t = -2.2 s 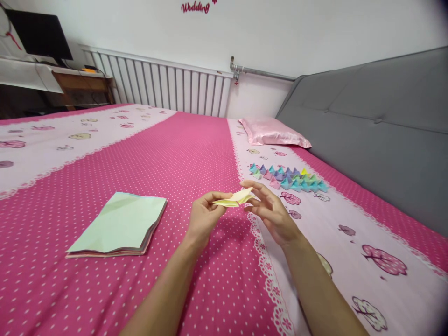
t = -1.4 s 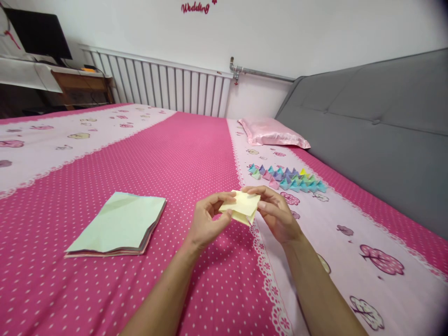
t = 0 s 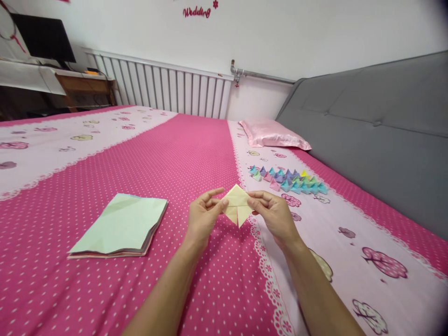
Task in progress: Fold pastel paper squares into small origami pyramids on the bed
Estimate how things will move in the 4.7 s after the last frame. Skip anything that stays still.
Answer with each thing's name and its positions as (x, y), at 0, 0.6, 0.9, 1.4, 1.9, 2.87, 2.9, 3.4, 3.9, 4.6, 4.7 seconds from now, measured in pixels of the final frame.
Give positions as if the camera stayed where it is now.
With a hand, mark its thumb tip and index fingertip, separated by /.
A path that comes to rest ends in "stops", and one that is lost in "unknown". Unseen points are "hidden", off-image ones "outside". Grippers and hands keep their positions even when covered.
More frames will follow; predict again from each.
pale yellow origami paper: (237, 204) (239, 221) (241, 221) (241, 223) (235, 210) (230, 209) (230, 209) (233, 213) (231, 221) (232, 209) (233, 203)
left hand: (230, 200)/(224, 189) (244, 214)/(237, 227) (244, 211)/(239, 229) (244, 214)/(240, 222) (235, 204)/(234, 211) (225, 203)/(229, 199) (225, 203)/(229, 199) (233, 208)/(233, 202) (234, 205)/(237, 209) (224, 195)/(235, 201) (216, 189)/(236, 200)
right hand: (247, 198)/(245, 195) (239, 209)/(238, 211) (241, 204)/(240, 209) (241, 203)/(238, 204) (244, 200)/(243, 208) (240, 210)/(240, 189) (240, 210)/(240, 189) (243, 206)/(238, 202) (239, 214)/(239, 209) (245, 204)/(243, 202) (248, 201)/(246, 199)

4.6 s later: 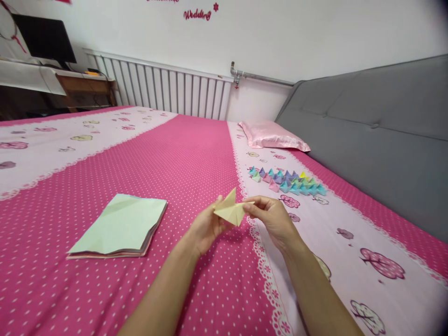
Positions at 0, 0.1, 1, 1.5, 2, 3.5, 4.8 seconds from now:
pale yellow origami paper: (232, 210) (232, 204) (227, 202) (231, 205) (234, 208) (241, 215) (241, 220)
left hand: (223, 196)/(234, 202) (215, 190)/(235, 201) (237, 206)/(236, 208) (243, 210)/(241, 211) (243, 211)/(242, 211) (239, 208)/(233, 202) (239, 210)/(239, 213)
right hand: (244, 205)/(243, 203) (247, 202)/(246, 200) (241, 207)/(240, 204) (240, 206)/(239, 209) (241, 207)/(241, 210) (242, 210)/(237, 208) (241, 211)/(240, 212)

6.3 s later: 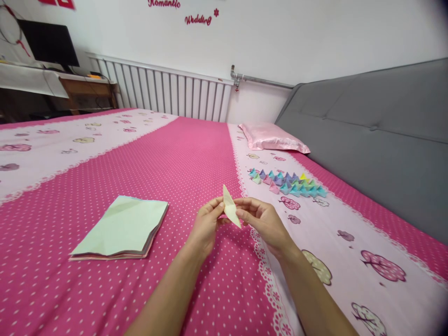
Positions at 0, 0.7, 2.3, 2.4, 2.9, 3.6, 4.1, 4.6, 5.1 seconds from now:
pale yellow origami paper: (231, 207) (231, 208) (237, 207) (236, 207) (232, 211) (225, 211) (239, 211) (240, 209) (239, 214)
left hand: (229, 201)/(233, 200) (228, 201)/(231, 199) (240, 216)/(244, 208) (238, 216)/(244, 210) (239, 214)/(243, 203) (222, 196)/(235, 186) (237, 202)/(248, 196) (251, 216)/(250, 221) (252, 220)/(244, 234)
right hand: (237, 212)/(234, 202) (236, 212)/(231, 205) (242, 209)/(233, 195) (240, 209)/(231, 195) (242, 215)/(223, 197) (228, 218)/(220, 194) (242, 204)/(239, 203) (246, 203)/(245, 206) (244, 209)/(241, 212)

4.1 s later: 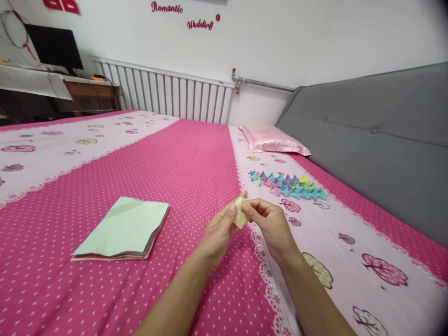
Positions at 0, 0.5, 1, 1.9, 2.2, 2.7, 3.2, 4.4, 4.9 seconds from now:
pale yellow origami paper: (240, 213) (241, 211) (240, 216) (244, 221) (237, 211) (238, 214) (232, 220) (229, 229) (229, 228)
left hand: (238, 204)/(249, 198) (252, 218)/(251, 223) (253, 222)/(245, 236) (261, 235)/(257, 230) (251, 223)/(248, 217) (239, 209)/(243, 216) (233, 209)/(236, 216) (222, 234)/(227, 240) (222, 231)/(226, 238)
right hand: (244, 206)/(240, 205) (247, 205)/(246, 208) (245, 211)/(242, 214) (244, 209)/(244, 213) (242, 213)/(242, 202) (244, 214)/(244, 212) (239, 230)/(232, 216) (236, 233)/(231, 230) (236, 234)/(230, 230)

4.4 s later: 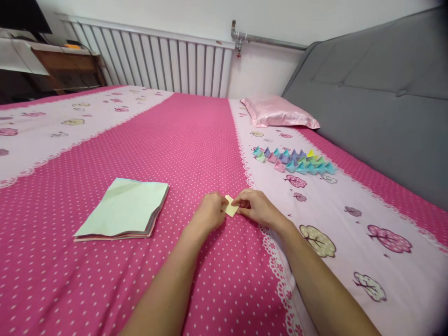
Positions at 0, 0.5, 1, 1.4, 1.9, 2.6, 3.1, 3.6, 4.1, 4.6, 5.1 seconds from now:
pale yellow origami paper: (230, 206) (230, 206) (230, 206) (230, 206) (230, 206) (229, 206) (228, 205) (228, 202) (236, 187) (235, 189) (236, 197)
left hand: (223, 211)/(228, 216) (223, 208)/(227, 214) (221, 206)/(225, 211) (223, 206)/(226, 210) (225, 206)/(227, 211) (220, 202)/(221, 202) (225, 204)/(223, 205) (228, 195)/(226, 197) (237, 185)/(240, 183) (233, 183)/(236, 184) (237, 185)/(238, 185)
right hand: (238, 209)/(232, 207) (238, 210)/(231, 207) (236, 207)/(231, 208) (237, 205)/(231, 208) (234, 205)/(227, 207) (234, 201)/(227, 199) (235, 202)/(232, 203) (233, 196)/(231, 196) (240, 187)/(243, 174) (242, 184)/(240, 184) (237, 190)/(238, 192)

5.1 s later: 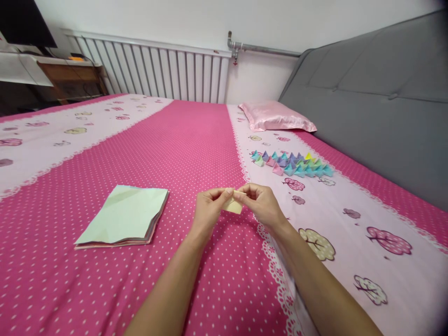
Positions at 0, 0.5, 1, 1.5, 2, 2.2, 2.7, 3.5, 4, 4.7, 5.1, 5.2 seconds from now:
pale yellow origami paper: (234, 203) (236, 196) (238, 197) (240, 200) (236, 194) (233, 191) (232, 192) (235, 190) (234, 192) (236, 196) (232, 195) (232, 193)
left hand: (235, 190)/(236, 191) (240, 194)/(239, 201) (239, 192)/(240, 202) (239, 193)/(235, 203) (246, 200)/(237, 195) (239, 195)/(234, 195) (233, 196)/(230, 186) (238, 197)/(237, 186) (234, 193)/(235, 188) (235, 191)/(239, 195) (243, 197)/(240, 198) (239, 194)/(239, 196)
right hand: (235, 196)/(237, 197) (241, 189)/(242, 193) (240, 193)/(240, 190) (238, 198)/(239, 192) (238, 193)/(241, 191) (237, 194)/(238, 193) (239, 192)/(244, 182) (236, 195)/(233, 185) (239, 193)/(233, 187) (240, 193)/(239, 195) stops

